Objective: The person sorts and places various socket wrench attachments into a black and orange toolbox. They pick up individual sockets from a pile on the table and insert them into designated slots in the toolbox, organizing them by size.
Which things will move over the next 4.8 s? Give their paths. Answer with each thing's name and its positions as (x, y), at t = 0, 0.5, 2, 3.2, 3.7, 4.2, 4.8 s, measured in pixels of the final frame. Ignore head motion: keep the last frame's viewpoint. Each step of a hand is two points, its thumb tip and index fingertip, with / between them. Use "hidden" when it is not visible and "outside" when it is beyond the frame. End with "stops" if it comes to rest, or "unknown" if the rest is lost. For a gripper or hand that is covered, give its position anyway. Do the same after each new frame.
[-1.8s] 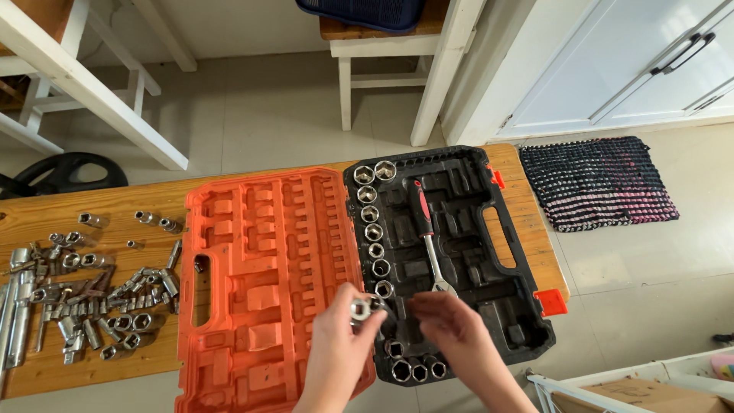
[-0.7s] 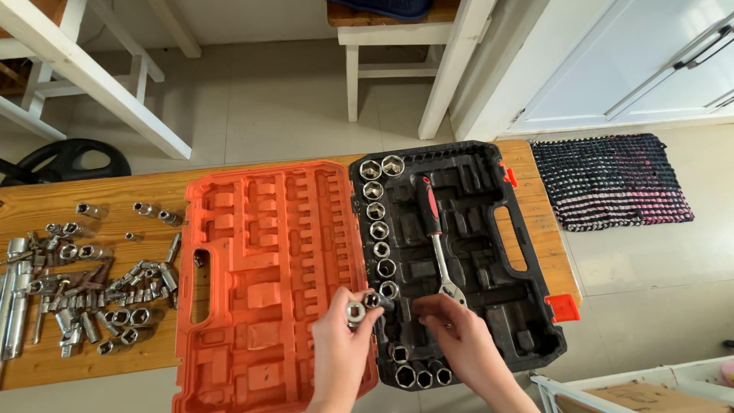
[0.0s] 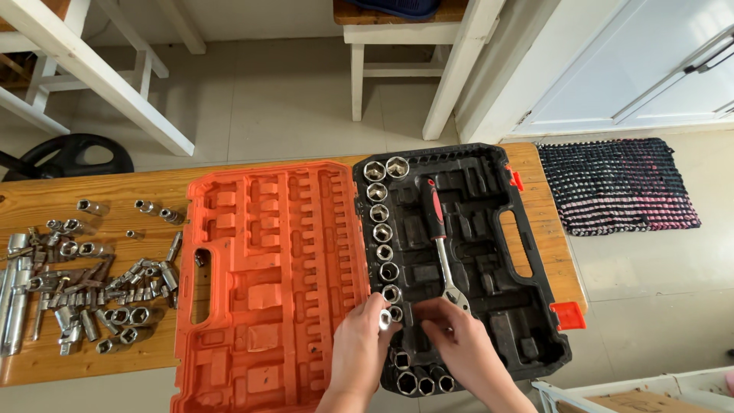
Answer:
short chrome socket: (384, 319) (350, 324) (369, 312) (252, 335) (170, 309) (115, 319) (83, 326)
wide chrome socket: (140, 315) (140, 315) (140, 315) (140, 315) (140, 315) (140, 315) (146, 297)
left hand: (394, 326)/(384, 308) (366, 331)/(350, 324) (391, 321)/(375, 308) (273, 335)/(252, 333) (191, 312)/(179, 302) (133, 321)/(114, 313) (100, 326)/(79, 319)
right hand: (426, 325)/(418, 311) (397, 326)/(395, 304) (397, 331)/(395, 306) (386, 302)/(398, 280) (217, 292)/(209, 276) (192, 320)/(169, 300) (180, 307)/(175, 281)

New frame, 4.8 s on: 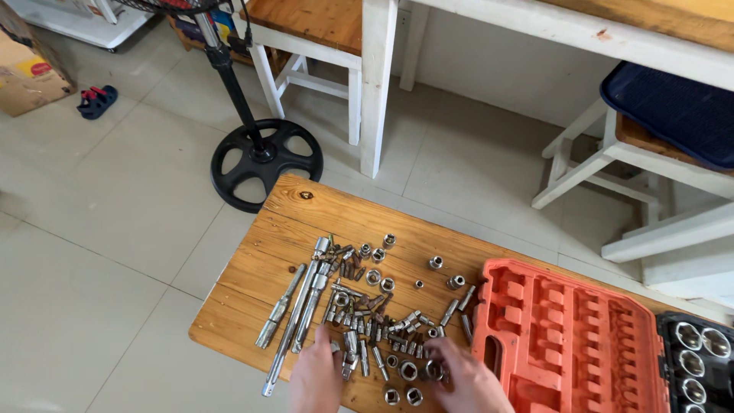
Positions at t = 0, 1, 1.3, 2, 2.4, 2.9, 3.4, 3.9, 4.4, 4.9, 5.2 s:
wide chrome socket: (435, 371) outside outside outside outside outside outside outside outside outside outside
left hand: (340, 352)/(326, 336) outside/(523, 395) outside outside outside outside outside outside outside outside outside
right hand: (428, 378)/(425, 345) outside outside outside outside outside outside outside outside outside outside

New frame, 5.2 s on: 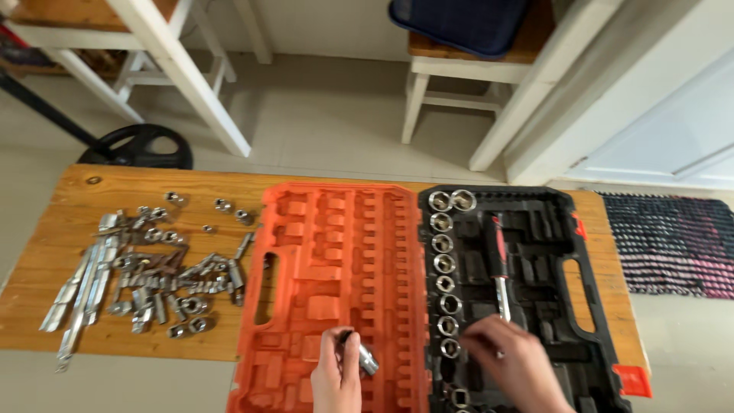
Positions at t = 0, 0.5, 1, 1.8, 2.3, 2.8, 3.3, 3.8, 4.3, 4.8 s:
slim deep chrome socket: (360, 354) (236, 314) (187, 316) (184, 322) (199, 334) (147, 324) stops
medium chrome socket: (194, 306) (194, 306) (194, 306) (209, 303) (201, 289) (238, 287) (370, 329) (497, 379) (553, 405) (532, 365)
left hand: (350, 334)/(351, 338) (255, 313)/(241, 305) (198, 318)/(188, 301) (193, 322)/(192, 317) (207, 340)/(202, 322) (235, 298)/(243, 277) (354, 354)/(358, 310) (477, 376)/(478, 344) (528, 385)/(548, 367) (505, 352)/(505, 316)
right hand: (466, 343)/(469, 332) (326, 290)/(327, 277) (213, 267)/(213, 253) (238, 314)/(217, 307) (221, 300)/(222, 283) (265, 304)/(263, 276) (404, 334)/(398, 313) outside/(507, 369) outside/(576, 409) (566, 384)/(546, 351)

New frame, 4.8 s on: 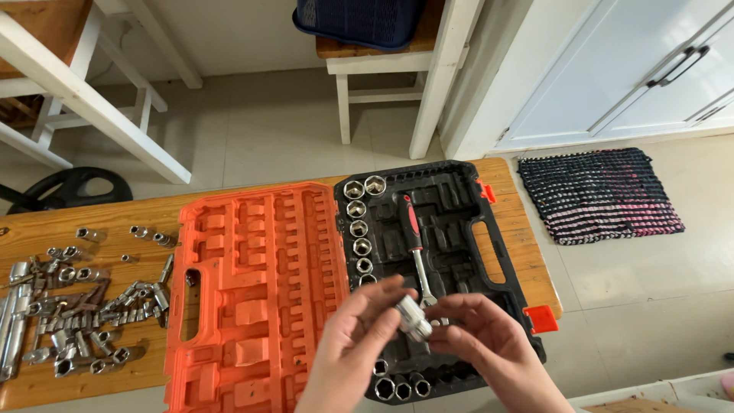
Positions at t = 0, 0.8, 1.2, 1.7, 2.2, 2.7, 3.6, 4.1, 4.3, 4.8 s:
medium chrome socket: (414, 319) (319, 277) (345, 289) (381, 342) (397, 336) (409, 303) (362, 279) (365, 277) (368, 278) (395, 310)
large chrome spark plug socket: (367, 282) (367, 282) (367, 282) (367, 282) (365, 279) (334, 277) (318, 310) (320, 336) stops
left hand: (391, 312)/(396, 282) (303, 274)/(302, 260) (339, 290)/(328, 269) (380, 340)/(365, 326) (357, 296)/(363, 279) (330, 282)/(327, 280) (311, 316)/(308, 317) (310, 338)/(310, 345) stops
right hand: (454, 331)/(442, 307) (435, 292)/(424, 277) (409, 291)/(396, 272) (390, 356)/(383, 324) (404, 348)/(397, 323) (412, 311)/(415, 287) (365, 284)/(374, 274) (376, 279)/(382, 278) (379, 281)/(385, 281) (407, 310)/(417, 304)

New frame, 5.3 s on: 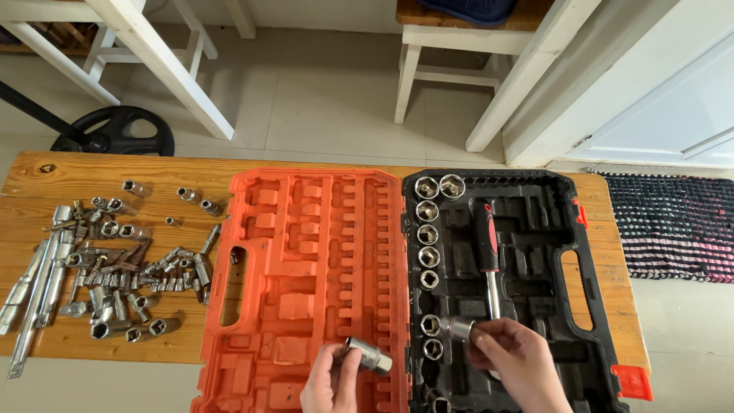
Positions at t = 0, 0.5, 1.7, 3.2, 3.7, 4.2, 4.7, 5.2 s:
medium chrome socket: (459, 329) (438, 304) (430, 305) stops
large chrome spark plug socket: (368, 356) (368, 352) (381, 369) outside (458, 408) (365, 378) (294, 332) (299, 330)
left hand: (353, 348)/(353, 354) (350, 347)/(356, 355) (360, 358)/(357, 360) (489, 390)/(491, 398) (435, 405)/(437, 380) (342, 391)/(342, 387) (271, 341)/(268, 339) (277, 339)/(274, 334)
right hand: (480, 334)/(475, 332) (454, 308)/(453, 311) (482, 346)/(483, 340) outside outside (382, 384)/(376, 369) (305, 336)/(315, 322) (311, 338)/(321, 324)

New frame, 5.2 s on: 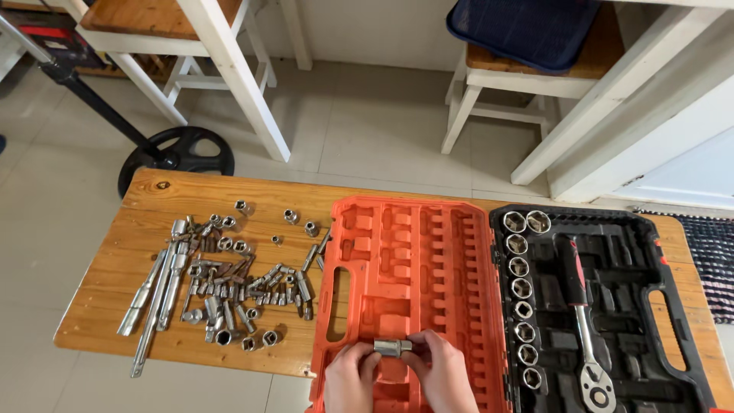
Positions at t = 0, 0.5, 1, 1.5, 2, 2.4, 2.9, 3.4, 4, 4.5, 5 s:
large chrome spark plug socket: (392, 348) (396, 312) (397, 320) (448, 379) outside outside outside outside (532, 400) (530, 382) (635, 387)
left hand: (375, 354)/(372, 349) (379, 313)/(372, 313) (381, 331)/(374, 323) (422, 365)/(418, 361) (498, 401)/(497, 395) (512, 411)/(509, 404) outside/(537, 411) outside/(545, 385) (524, 391)/(527, 376) (554, 391)/(531, 354) (506, 389)/(500, 363)
right hand: (406, 356)/(413, 343) (412, 321)/(414, 305) (414, 336)/(421, 318) (457, 401)/(478, 379) outside outside outside outside/(567, 405) (548, 403)/(543, 382) (554, 405)/(541, 374) (617, 399)/(635, 383)

